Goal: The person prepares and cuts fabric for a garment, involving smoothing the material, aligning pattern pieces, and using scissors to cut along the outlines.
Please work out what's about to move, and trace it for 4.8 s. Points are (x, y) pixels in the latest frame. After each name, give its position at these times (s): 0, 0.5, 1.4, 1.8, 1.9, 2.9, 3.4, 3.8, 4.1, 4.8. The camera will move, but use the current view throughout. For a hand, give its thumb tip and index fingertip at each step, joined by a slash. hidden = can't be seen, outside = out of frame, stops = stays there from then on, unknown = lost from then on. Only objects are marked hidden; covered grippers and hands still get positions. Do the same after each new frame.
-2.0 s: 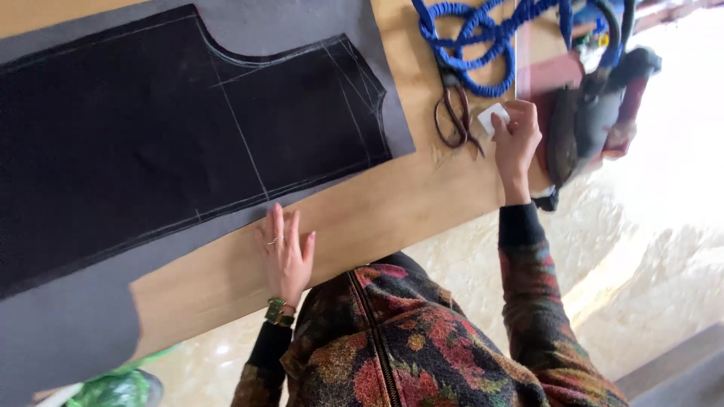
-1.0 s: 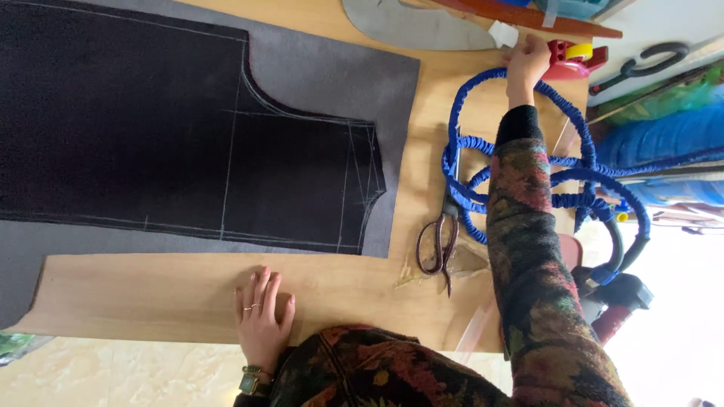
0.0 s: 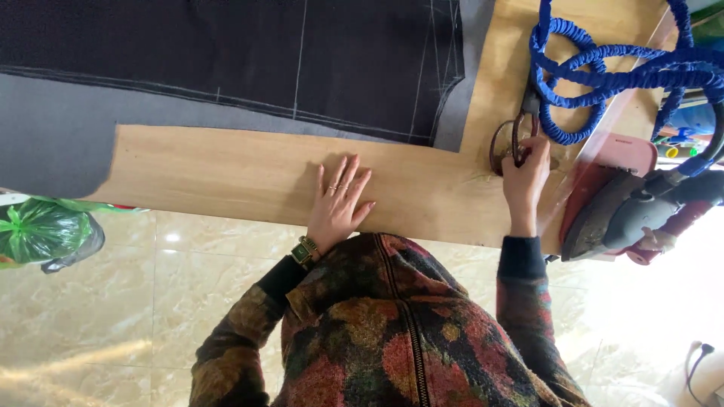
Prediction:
large tailor's scissors: (528, 113) (543, 187) (540, 157) (511, 155) (507, 155) (498, 151) (496, 151) (494, 150) (493, 151) (525, 153)
left hand: (375, 203)/(370, 170) (371, 169)/(344, 133) (420, 178)/(405, 142) (426, 183)/(420, 147) (425, 183)/(420, 147) (425, 181)/(419, 146) stops
right hand: (515, 163)/(528, 147) (537, 237)/(538, 200) (570, 167)/(545, 167) (548, 156)/(520, 162) (543, 159)/(513, 157) (538, 158)/(509, 158) (526, 154)/(499, 142) (523, 158)/(502, 142) (520, 159)/(500, 142) (559, 158)/(540, 168)

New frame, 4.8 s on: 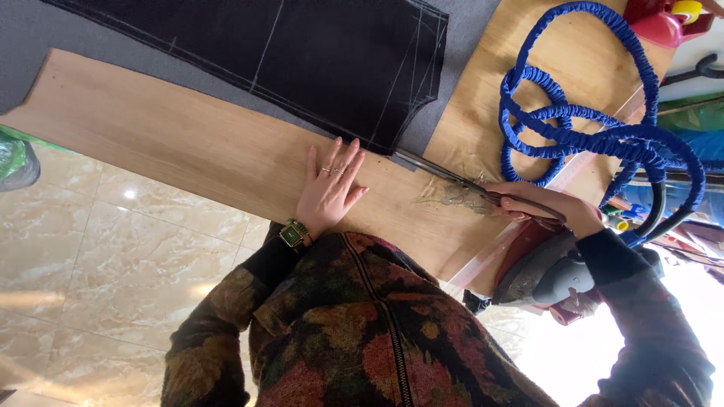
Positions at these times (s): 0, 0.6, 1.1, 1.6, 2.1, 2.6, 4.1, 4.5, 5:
large tailor's scissors: (477, 189) (456, 181) (452, 180) (453, 181) (451, 180) (451, 182) (444, 180) (440, 180) (437, 180)
left hand: (367, 189)/(364, 151) (373, 192)/(371, 153) (373, 192)/(372, 153) (372, 191)/(370, 152) (369, 189)/(365, 151) (359, 183)/(350, 148) (359, 183)/(350, 148) (359, 184)/(349, 148) (354, 187)/(349, 164)
right hand: (503, 200)/(485, 206) (479, 196)/(462, 190) (476, 197)/(457, 181) (473, 195)/(459, 177) (469, 193)/(456, 174) (465, 200)/(455, 180) (462, 194)/(464, 201) (455, 189)/(463, 200) (455, 191)/(448, 198)

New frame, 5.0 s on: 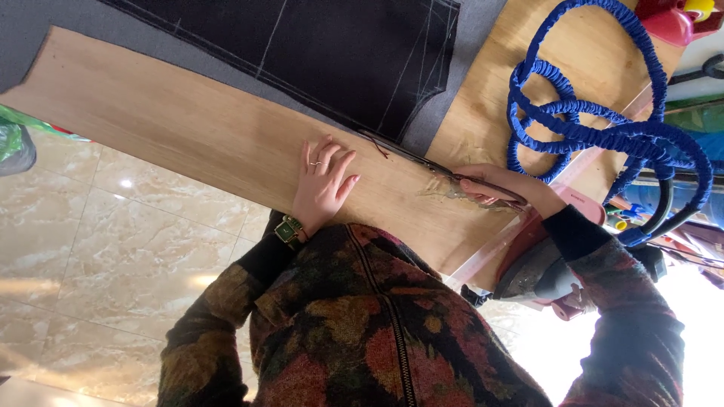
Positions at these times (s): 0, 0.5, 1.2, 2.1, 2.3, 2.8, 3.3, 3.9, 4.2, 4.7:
large tailor's scissors: (442, 171) (438, 169) (431, 168) (423, 165) (422, 164) (421, 161) (409, 155) (401, 151) stops
left hand: (359, 176)/(354, 152) (359, 177)/(354, 153) (369, 189)/(372, 157) (373, 196)/(376, 162) stops
right hand: (460, 183)/(453, 190) (455, 181)/(453, 187) (442, 180)/(447, 188) (428, 175)/(437, 181) (429, 172)/(434, 180) (431, 170)/(420, 174) (424, 166)/(428, 179) (414, 162)/(402, 165) stops

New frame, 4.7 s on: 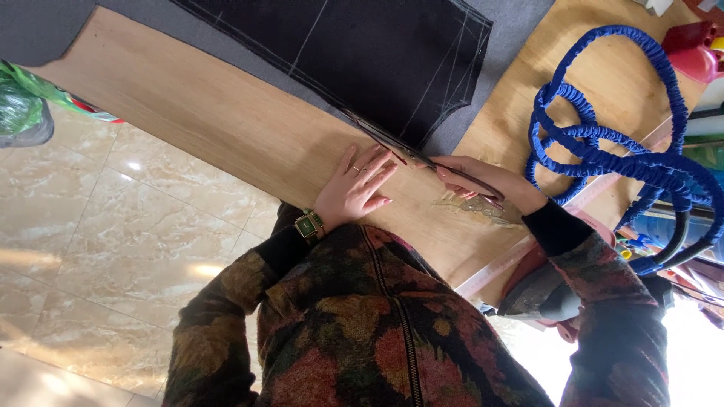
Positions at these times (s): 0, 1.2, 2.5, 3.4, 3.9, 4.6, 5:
large tailor's scissors: (421, 158) (404, 151) (400, 148) (397, 148) (424, 209) (432, 264) (376, 247)
thin dark fabric strip: (384, 145) (384, 145) (384, 145) (384, 145) (368, 170) (415, 171) (414, 175)
left hand: (391, 200)/(398, 167) (391, 201)/(398, 167) (390, 201)/(398, 167) (391, 201)/(398, 172) (326, 126)/(316, 82) (302, 154)/(312, 145) (288, 141)/(301, 134)
right hand: (435, 170)/(421, 172) (414, 160)/(402, 162) (410, 162)/(398, 150) (407, 163)/(397, 156) (433, 224)/(422, 205) (426, 278)/(424, 262) (369, 263)/(369, 244)

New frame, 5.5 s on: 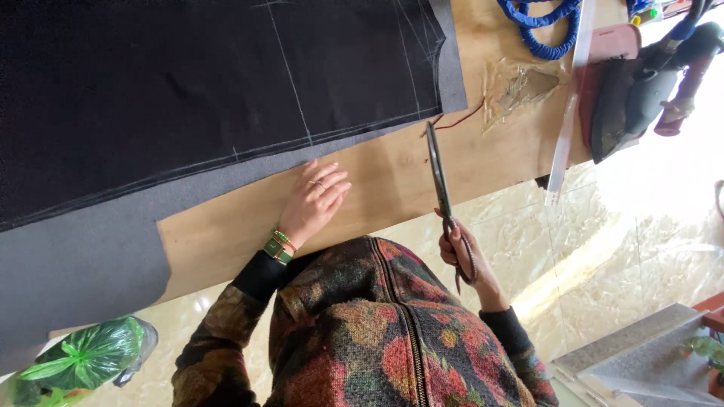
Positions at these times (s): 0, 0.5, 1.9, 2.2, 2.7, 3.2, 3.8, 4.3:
large tailor's scissors: (446, 210) (430, 248) (348, 137) (357, 129) (355, 117) stops
left hand: (345, 193)/(351, 184) (346, 161)/(353, 151) (355, 115)/(357, 113) stops
right hand: (454, 227)/(436, 212) (438, 268)/(418, 246) (333, 143)/(327, 135) (345, 130)/(334, 124) (343, 120)/(329, 118) (351, 121)/(331, 114) (350, 114)/(330, 121) (349, 117)/(333, 121)

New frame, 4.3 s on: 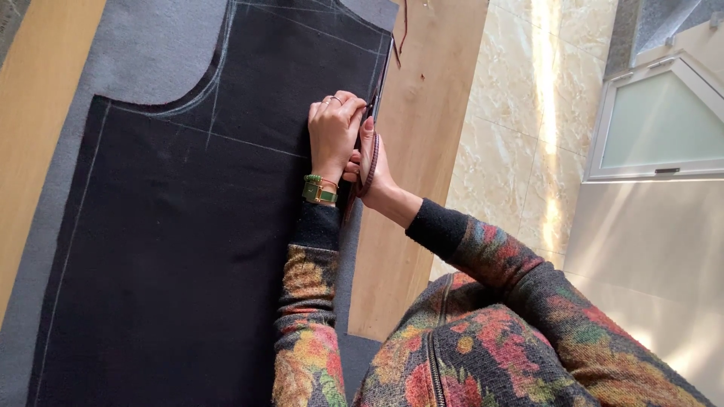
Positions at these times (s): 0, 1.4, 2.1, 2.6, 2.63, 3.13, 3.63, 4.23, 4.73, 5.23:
large tailor's scissors: (373, 113) (442, 116) (452, 66) (387, 80) (382, 91) (352, 279) (327, 342) (357, 286) (352, 292) (364, 319)
left hand: (366, 108)/(367, 107) (388, 124)/(375, 85) (404, 186)/(388, 162) (373, 228)/(336, 244) (370, 237)/(334, 256) (364, 366)/(339, 397) outside outside unknown
right hand: (369, 118)/(356, 135) (446, 121)/(424, 129) (468, 79)/(442, 82) (410, 96)/(389, 93) (407, 106)/(384, 104) (385, 291)/(355, 268) (364, 346)/(332, 326) (385, 276)/(351, 279) (383, 276)/(350, 279) (379, 305)/(347, 308)

